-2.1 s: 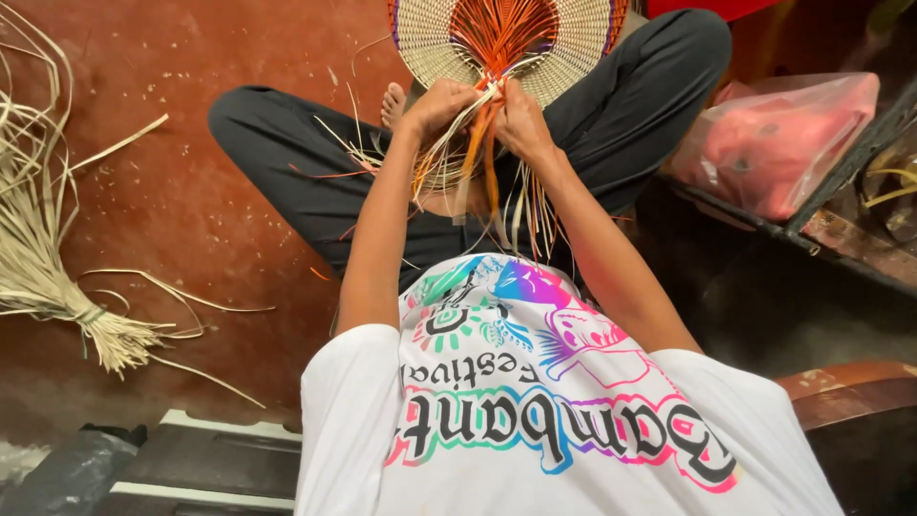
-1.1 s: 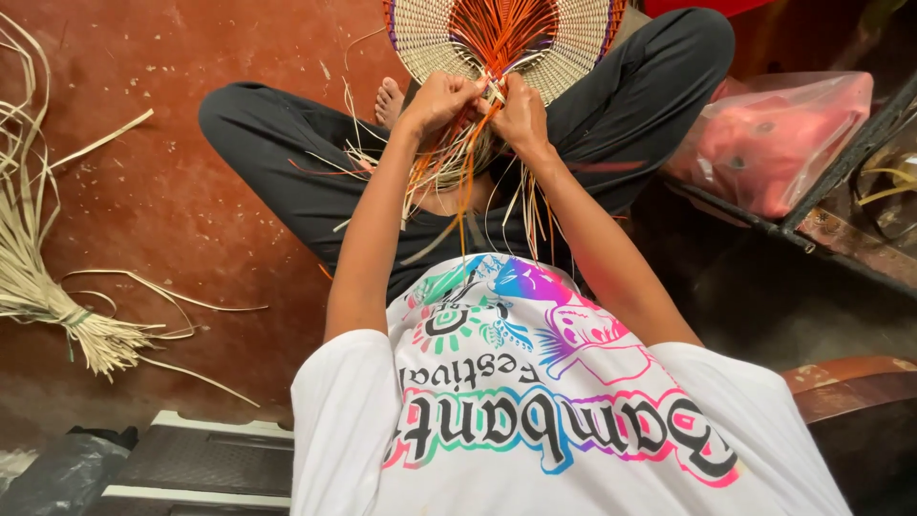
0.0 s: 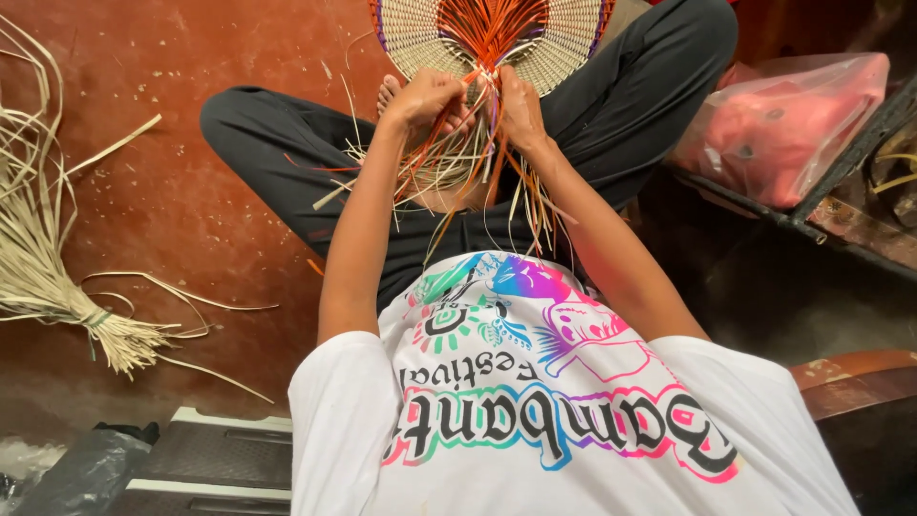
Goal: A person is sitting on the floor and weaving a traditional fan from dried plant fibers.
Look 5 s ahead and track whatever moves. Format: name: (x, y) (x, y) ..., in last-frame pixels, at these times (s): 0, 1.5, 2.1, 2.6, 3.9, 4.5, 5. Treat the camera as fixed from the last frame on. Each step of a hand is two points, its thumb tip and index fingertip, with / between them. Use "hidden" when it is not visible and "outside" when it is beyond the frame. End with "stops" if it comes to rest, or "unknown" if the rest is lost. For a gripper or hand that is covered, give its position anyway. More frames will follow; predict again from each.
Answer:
left hand: (463, 93)/(461, 107) (497, 130)/(491, 124) (521, 274)/(521, 253) (481, 70)/(478, 88) (472, 81)/(455, 90) (479, 91)/(466, 97) (475, 102)/(471, 113)
right hand: (481, 82)/(497, 86) (486, 69)/(494, 87) (489, 96)/(490, 91) (494, 98)/(489, 80) (490, 114)/(476, 94) (492, 109)/(482, 99) (495, 109)/(486, 90)

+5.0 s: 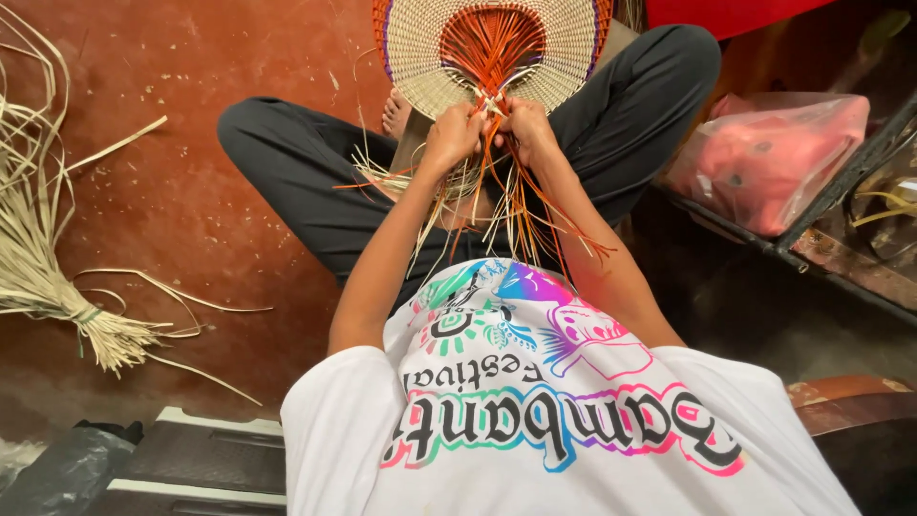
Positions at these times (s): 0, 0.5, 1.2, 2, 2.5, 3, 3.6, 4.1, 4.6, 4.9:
round orange and cream woven fan: (493, 37) (498, 27) (532, 13) (548, 27) (541, 40) (544, 62) (557, 69) (553, 75) (555, 83) (556, 83)
left hand: (484, 117)/(480, 127) (479, 130)/(470, 136) (461, 100)/(463, 94) (459, 106)/(468, 97) (491, 149)/(482, 130) (493, 147)/(489, 147) (503, 154)/(498, 152) (504, 186)/(502, 187) (479, 199)/(483, 177) (543, 149)/(542, 129)
right hand: (502, 125)/(494, 106) (509, 117)/(501, 104) (516, 91)/(512, 76) (522, 90)/(518, 84) (523, 118)/(521, 107) (531, 143)/(527, 125) (538, 151)/(536, 136) (528, 141)/(528, 123) (534, 157)/(533, 138) (530, 163)/(530, 143)

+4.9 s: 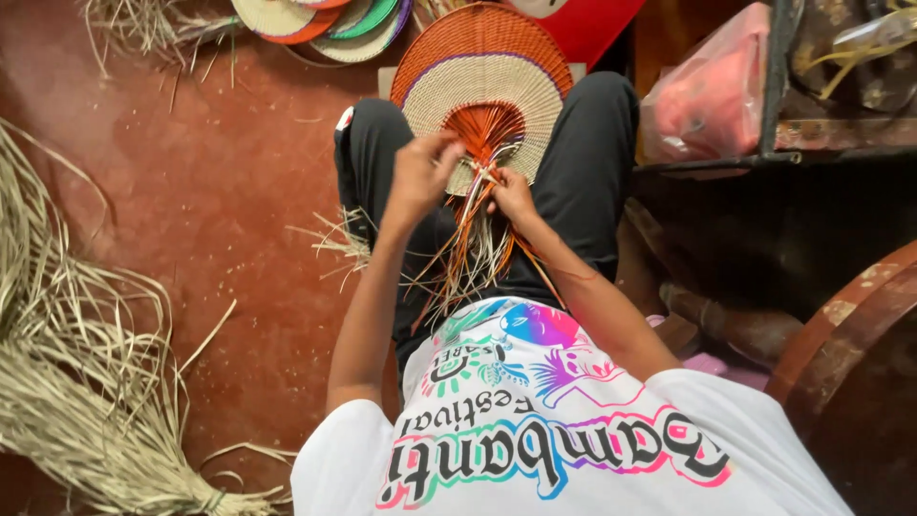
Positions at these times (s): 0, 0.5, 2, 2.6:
left hand: (457, 154)/(453, 142) (475, 194)/(469, 194) (475, 184)/(479, 187) (482, 188)/(480, 188)
right hand: (494, 192)/(488, 177) (488, 189)/(481, 177) (489, 183)/(489, 181) (482, 195)/(485, 197)

